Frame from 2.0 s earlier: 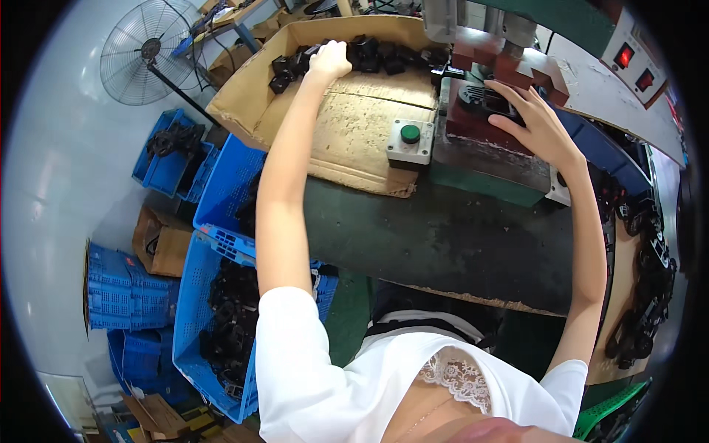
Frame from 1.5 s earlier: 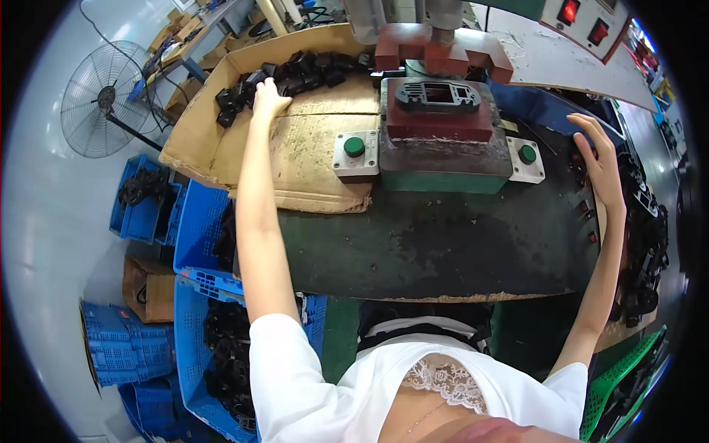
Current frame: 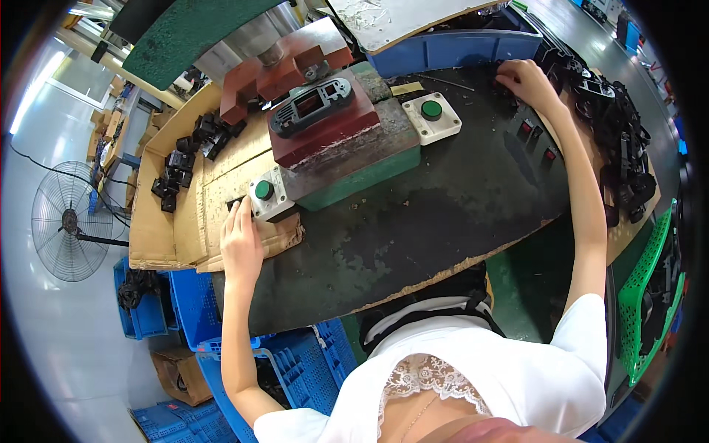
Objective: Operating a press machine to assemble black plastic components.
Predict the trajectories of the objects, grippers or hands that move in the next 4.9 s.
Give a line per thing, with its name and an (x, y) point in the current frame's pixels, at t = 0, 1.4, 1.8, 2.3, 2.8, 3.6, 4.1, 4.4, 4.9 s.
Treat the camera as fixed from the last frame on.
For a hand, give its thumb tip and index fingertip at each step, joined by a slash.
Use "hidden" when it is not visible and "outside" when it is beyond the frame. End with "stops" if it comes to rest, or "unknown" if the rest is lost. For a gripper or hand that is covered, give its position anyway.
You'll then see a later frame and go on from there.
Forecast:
black square socket insert: (236, 205) (299, 98) (306, 99) (309, 100) (309, 100) (309, 100) (309, 100) (312, 100) (313, 95)
small red rocker switch: hidden (426, 72) (337, 82) stops
left hand: (252, 226)/(244, 199) (313, 108)/(296, 85) (316, 111)/(309, 97) (275, 185)/(270, 177) (270, 195)/(265, 189) (277, 204)/(268, 207) (262, 165)/(252, 149) (322, 125)/(304, 92) (323, 120)/(302, 89)
right hand: (502, 79)/(504, 72) (431, 78)/(417, 64) (343, 82)/(335, 71) (344, 88)/(340, 79) (349, 87)/(337, 78) (445, 117)/(430, 104) (572, 77)/(583, 61) (569, 89)/(578, 74) (590, 80)/(599, 76)

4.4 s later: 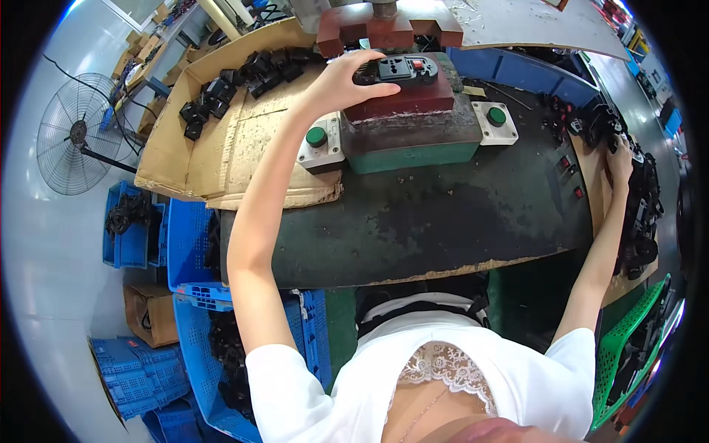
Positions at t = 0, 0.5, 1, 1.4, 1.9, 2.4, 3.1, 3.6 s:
black oval plastic faceplate: (395, 71) (400, 65) (410, 132) (349, 157) (254, 195) hidden hidden hidden
black oval plastic faceplate: hidden (618, 155) (629, 141) (486, 91) (441, 105) (418, 75) (397, 66) (396, 68)
black square socket insert: (394, 68) (398, 63) (403, 134) (349, 158) (254, 196) hidden hidden hidden
small red rocker switch: (418, 65) (423, 63) (428, 134) (378, 151) (274, 180) hidden hidden hidden
left hand: (394, 94)/(382, 58) (397, 90)/(383, 55) (380, 151)/(391, 109) (343, 178)/(338, 135) (266, 211)/(243, 178) (183, 234)/(168, 226) (262, 62)/(260, 43) (254, 76)/(256, 64)
right hand: (606, 145)/(617, 136) (628, 144)/(637, 144) (641, 130)/(654, 129) (513, 89)/(496, 40) (443, 83)/(423, 68) (415, 63)/(401, 46) (393, 59)/(382, 32) (401, 77)/(398, 54)

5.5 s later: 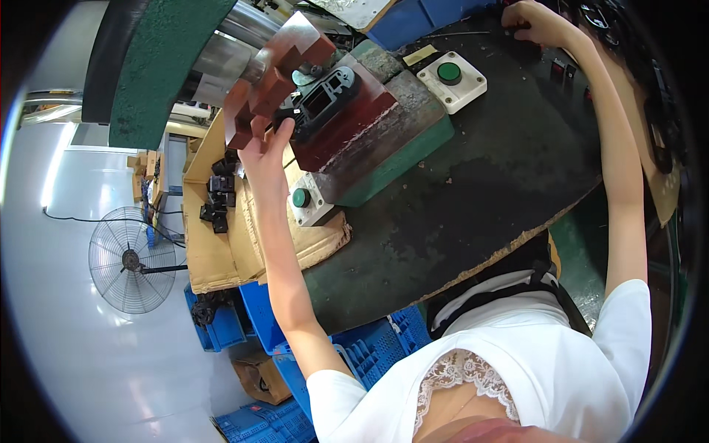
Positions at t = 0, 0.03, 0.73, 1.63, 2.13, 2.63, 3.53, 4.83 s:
black square socket insert: (287, 119) (287, 118) (315, 94) stops
small red rocker switch: hidden hidden hidden (472, 33) (444, 30) (343, 42) (336, 62) (335, 80)
left hand: (290, 122)/(261, 101) (292, 121)/(264, 102) (317, 107)/(303, 86) (304, 190)/(295, 173) (314, 193)/(307, 186) (320, 189)/(314, 185) (317, 189)/(310, 186) (315, 195)/(308, 199)
right hand: (521, 38)/(510, 25) (518, 36)/(506, 24) outside (478, 39)/(472, 28) (453, 33)/(452, 23) (361, 45)/(345, 28) (359, 55)/(350, 42) (395, 35)/(387, 29)

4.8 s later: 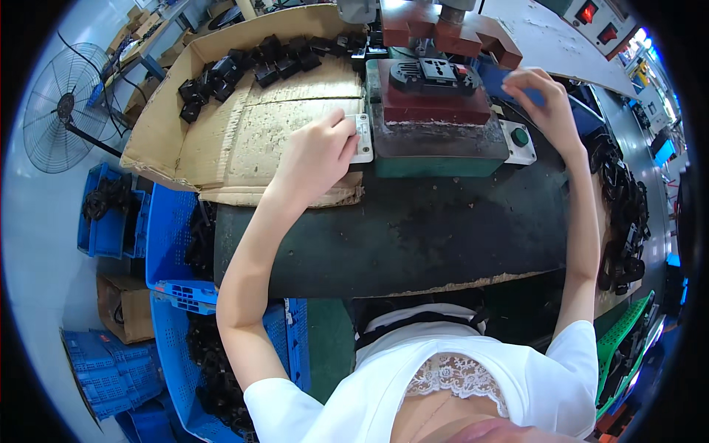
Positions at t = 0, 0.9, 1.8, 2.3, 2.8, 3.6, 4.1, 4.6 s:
black oval plastic faceplate: (434, 76) (434, 76) (434, 76) (439, 89) (394, 110) (188, 230) hidden hidden
black oval plastic faceplate: hidden hidden hidden hidden (609, 153) (470, 141) (430, 87) (425, 77)
black square socket insert: (438, 71) (438, 71) (438, 71) (437, 86) (393, 110) (186, 232) hidden hidden
small red rocker switch: (461, 72) (461, 72) (461, 72) (467, 87) (432, 98) (189, 210) hidden hidden
left hand: (355, 140)/(345, 139) (353, 141)/(324, 152) (394, 82)/(382, 53) (425, 105)/(426, 63) (394, 143)/(366, 87) (203, 238)/(170, 230) (210, 150)/(198, 138) (268, 84)/(258, 63)
right hand: (514, 89)/(513, 81) (519, 143)/(527, 133) (585, 153)/(596, 149) (588, 151)/(593, 154) (620, 143)/(610, 145) (475, 170)/(498, 156) (453, 104)/(432, 69) (462, 100)/(446, 57)

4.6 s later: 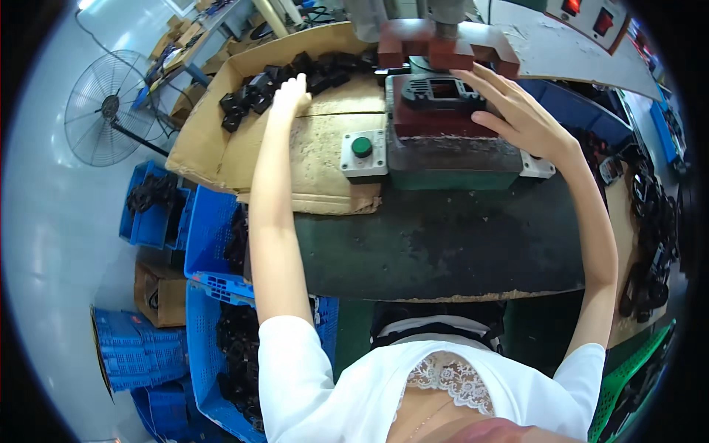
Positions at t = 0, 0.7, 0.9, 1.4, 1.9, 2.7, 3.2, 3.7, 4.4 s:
black square socket insert: hidden (290, 118) (311, 95) (356, 70) (443, 81) (454, 82) stops
small red rocker switch: hidden hidden hidden hidden hidden (573, 132) (559, 120) (477, 87) (480, 86)
left hand: (310, 97)/(300, 76) (281, 133)/(290, 113) (309, 110)/(307, 90) (355, 80)/(353, 53) (442, 94)/(435, 69) (437, 95)/(442, 74) (398, 115)/(403, 99) (375, 150)/(371, 143) (378, 153)/(375, 148)
right hand: (476, 114)/(459, 72) (601, 148)/(607, 156) (598, 165)/(602, 161) (595, 169)/(597, 159) (599, 144)/(605, 139) (574, 138)/(578, 127) (563, 131)/(560, 111) (483, 92)/(482, 84) (496, 93)/(494, 83)

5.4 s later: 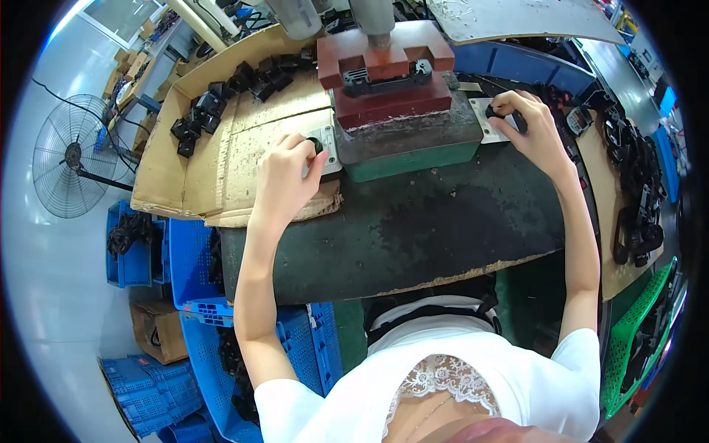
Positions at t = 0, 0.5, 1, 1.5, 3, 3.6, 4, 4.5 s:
black oval plastic faceplate: (388, 78) (388, 78) (385, 77) (387, 68) (195, 269) hidden hidden hidden
black oval plastic faceplate: hidden hidden (582, 119) (593, 102) (380, 75) stops
black square socket insert: (384, 68) (384, 68) (383, 72) (385, 67) (193, 272) hidden hidden hidden
black square socket insert: hidden hidden hidden hidden hidden hidden (239, 85) (171, 81)
small red rocker switch: (408, 65) (404, 67) (405, 67) (410, 59) (197, 255) hidden hidden hidden
left hand: (323, 154)/(309, 159) (319, 149)/(305, 163) (380, 101)/(378, 64) (394, 95)/(375, 58) (202, 277)/(172, 264) (274, 98)/(253, 82) (252, 90)/(240, 88) (153, 90)/(178, 72)
right hand: (498, 122)/(499, 104) (578, 105)/(583, 110) (583, 130)/(587, 125) (583, 101)/(593, 101) (483, 73)/(466, 48) (571, 100)/(568, 91) (565, 100)/(561, 92) (548, 130)/(543, 118)

